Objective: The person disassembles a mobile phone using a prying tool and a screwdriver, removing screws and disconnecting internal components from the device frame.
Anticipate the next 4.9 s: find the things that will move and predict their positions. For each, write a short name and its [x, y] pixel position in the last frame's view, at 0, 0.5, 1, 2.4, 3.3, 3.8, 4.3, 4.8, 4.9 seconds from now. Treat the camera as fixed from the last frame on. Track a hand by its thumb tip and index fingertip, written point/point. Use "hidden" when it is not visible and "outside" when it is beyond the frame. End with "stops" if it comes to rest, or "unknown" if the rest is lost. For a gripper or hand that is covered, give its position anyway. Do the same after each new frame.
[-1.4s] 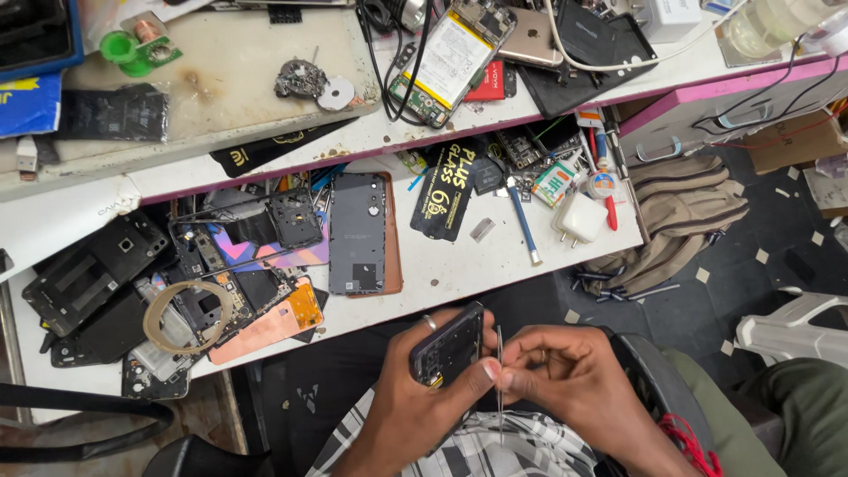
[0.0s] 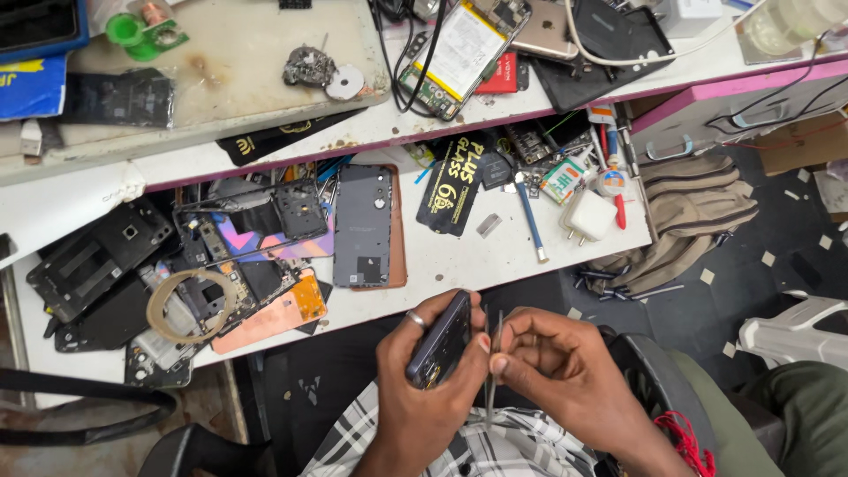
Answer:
opened black smartphone with exposed battery: [441, 342] [430, 354] [464, 381] [496, 453] [442, 410] [455, 369] [455, 367] [460, 384] [461, 389]
metal tweezers: [494, 367] [511, 370] [520, 339] hidden hidden [466, 306] [462, 308] [476, 312] [475, 316]
left hand: [484, 341]/[472, 302] [450, 311]/[454, 289] [495, 410]/[514, 379] [520, 475]/[543, 444] [361, 317]/[485, 335] [355, 301]/[462, 283] [350, 298]/[464, 275] [376, 290]/[483, 286] [376, 292]/[483, 289]
right hand: [495, 363]/[495, 354] [507, 340]/[491, 336] [536, 315]/[519, 302] [607, 289]/[585, 301] [547, 298]/[530, 283] [490, 337]/[478, 293] [488, 332]/[476, 295] [508, 338]/[482, 302] [511, 344]/[483, 306]

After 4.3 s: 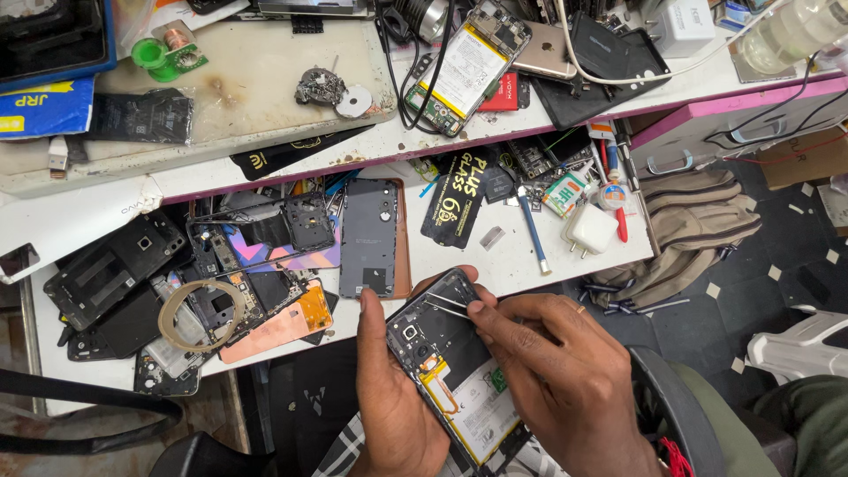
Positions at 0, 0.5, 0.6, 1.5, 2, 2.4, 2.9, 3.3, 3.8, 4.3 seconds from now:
opened black smartphone with exposed battery: [458, 368] [464, 384] [464, 389] [465, 385] [473, 379] [483, 387] [490, 380] [497, 381] [500, 380] [494, 371]
metal tweezers: [465, 311] [479, 315] [478, 319] [483, 321] [482, 319] [483, 328] [494, 318] [497, 319] [502, 320] [491, 318]
left hand: [359, 301]/[467, 280] [384, 293]/[486, 290] [383, 295]/[486, 293] [378, 297]/[482, 289] [376, 303]/[480, 281] [392, 307]/[497, 292] [384, 304]/[496, 283] [404, 299]/[509, 289] [395, 304]/[502, 283] [398, 304]/[492, 270]
right hand: [490, 334]/[478, 298] [510, 341]/[485, 305] [513, 347]/[485, 308] [514, 336]/[498, 298] [507, 333]/[497, 302] [519, 340]/[498, 308] [532, 337]/[512, 299] [548, 338]/[517, 300] [536, 330]/[517, 297] [536, 342]/[505, 298]

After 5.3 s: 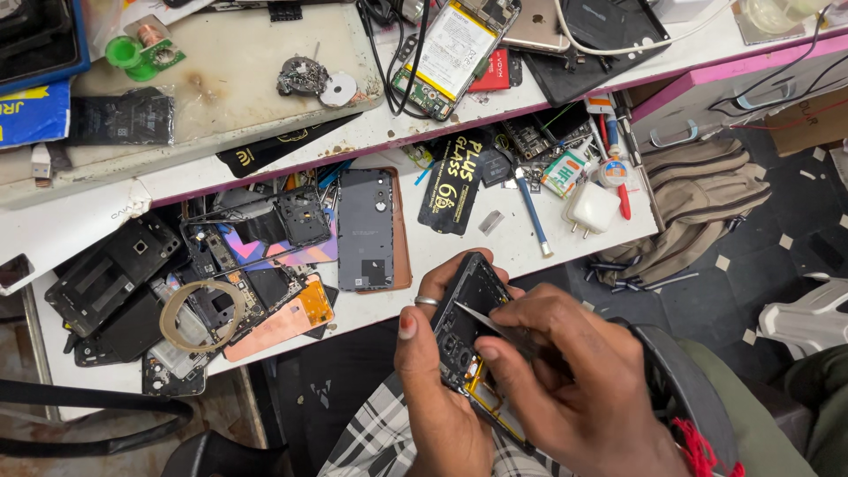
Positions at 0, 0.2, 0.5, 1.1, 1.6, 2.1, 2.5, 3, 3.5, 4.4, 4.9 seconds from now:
opened black smartphone with exposed battery: [477, 351] [482, 353] [482, 356] [480, 362] [482, 372] [484, 373] [492, 377] stops
metal tweezers: [493, 325] [487, 320] [483, 325] [477, 320] [472, 324] [481, 323] [480, 328] [490, 328] [484, 324] [496, 328] [488, 327]
left hand: [396, 308]/[478, 265] [398, 312]/[485, 266] [398, 310]/[487, 267] [385, 315]/[481, 268] [387, 316]/[492, 274] [383, 320]/[494, 276] [394, 318]/[503, 276] [393, 322]/[504, 279] [401, 305]/[507, 273] [393, 316]/[511, 281] [397, 310]/[511, 277]
right hand: [488, 343]/[504, 318] [498, 329]/[505, 313] [498, 342]/[504, 319] [496, 330]/[497, 301] [497, 336]/[492, 311] [507, 333]/[501, 305] [515, 340]/[503, 314] [515, 336]/[508, 313] [523, 337]/[507, 318] stops

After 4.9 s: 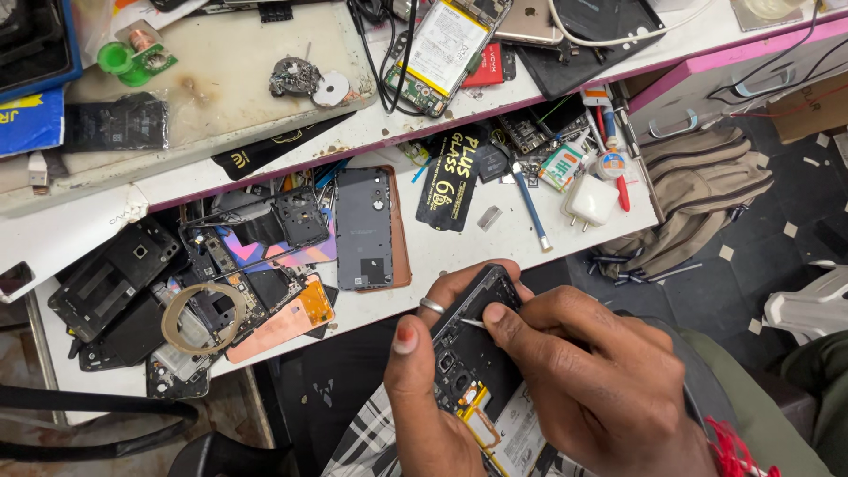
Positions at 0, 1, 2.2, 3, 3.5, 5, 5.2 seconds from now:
opened black smartphone with exposed battery: [488, 376] [486, 372] [475, 352] [480, 361] [478, 363] [472, 358] [470, 358]
left hand: [386, 309]/[504, 273] [387, 314]/[496, 274] [405, 306]/[483, 264] [398, 315]/[482, 265] [392, 318]/[480, 267] [382, 314]/[473, 259] [378, 316]/[474, 259]
right hand: [516, 338]/[501, 315] [514, 338]/[496, 309] [494, 342]/[503, 319] [501, 341]/[512, 323] [497, 341]/[505, 331] [484, 345]/[503, 321] [486, 351]/[502, 330]

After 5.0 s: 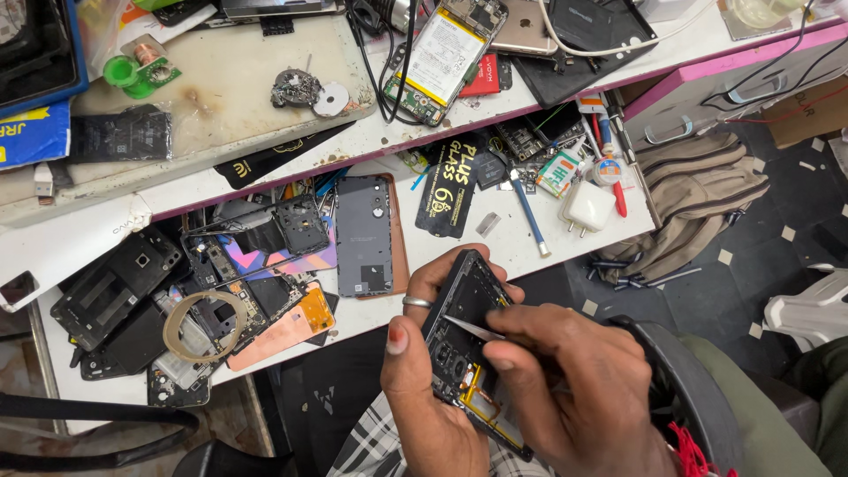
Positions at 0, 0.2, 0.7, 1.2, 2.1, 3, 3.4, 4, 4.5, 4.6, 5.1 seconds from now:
opened black smartphone with exposed battery: [472, 355] [470, 355] [472, 353] [478, 357] [473, 355] [485, 366] [477, 365] [473, 371] [472, 366] [472, 366] [449, 337]
metal tweezers: [484, 333] [480, 334] [499, 342] [486, 327] [499, 339] [485, 319] [480, 331] [483, 331] [499, 318] stops
left hand: [383, 312]/[472, 260] [380, 314]/[473, 259] [392, 308]/[479, 263] [397, 302]/[480, 258] [394, 304]/[480, 261] [398, 303]/[490, 269] [388, 308]/[492, 268] [364, 308]/[490, 269] [355, 305]/[475, 268] [359, 302]/[474, 266] [515, 327]/[481, 273]
right hand: [483, 342]/[501, 319] [485, 348]/[500, 327] [479, 351]/[502, 323] [502, 323]/[518, 316] [490, 344]/[503, 325] [507, 331]/[505, 302] [503, 328]/[508, 314] [491, 338]/[503, 310] [517, 341]/[514, 311] [519, 339]/[515, 315] [519, 335]/[511, 323]

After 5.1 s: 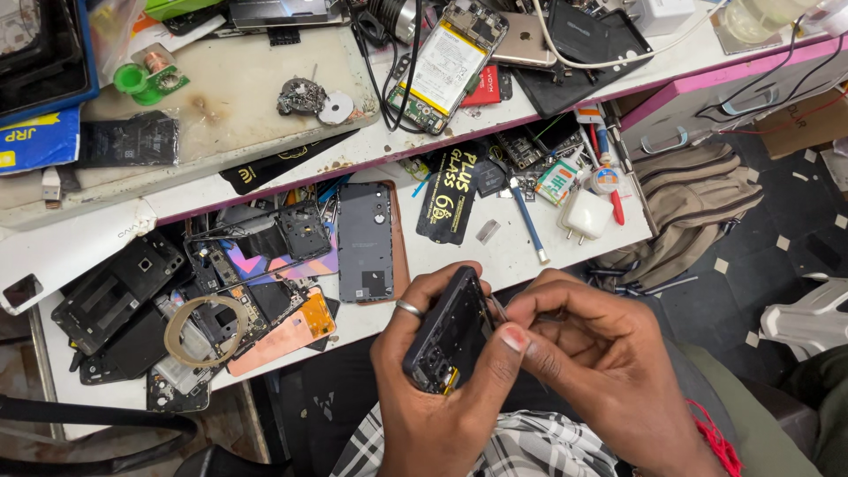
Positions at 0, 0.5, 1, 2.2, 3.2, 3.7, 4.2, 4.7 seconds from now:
opened black smartphone with exposed battery: [450, 337] [454, 343] [455, 370] [460, 343] stops
metal tweezers: [501, 318] [509, 355] [519, 308] [528, 298] [548, 300] [550, 298] [547, 293] [538, 291]
left hand: [514, 327]/[481, 276] [498, 339]/[490, 285] [457, 324]/[471, 281] [522, 346]/[504, 297] [513, 338]/[498, 294] [517, 337]/[498, 296] [514, 335]/[494, 296] [515, 337]/[491, 297]
right hand: [518, 336]/[510, 325] [508, 352]/[506, 340] [531, 328]/[519, 299] [535, 300]/[529, 284] [546, 319]/[534, 302] [553, 309]/[540, 302] [559, 303]/[534, 297] [554, 281]/[539, 270]

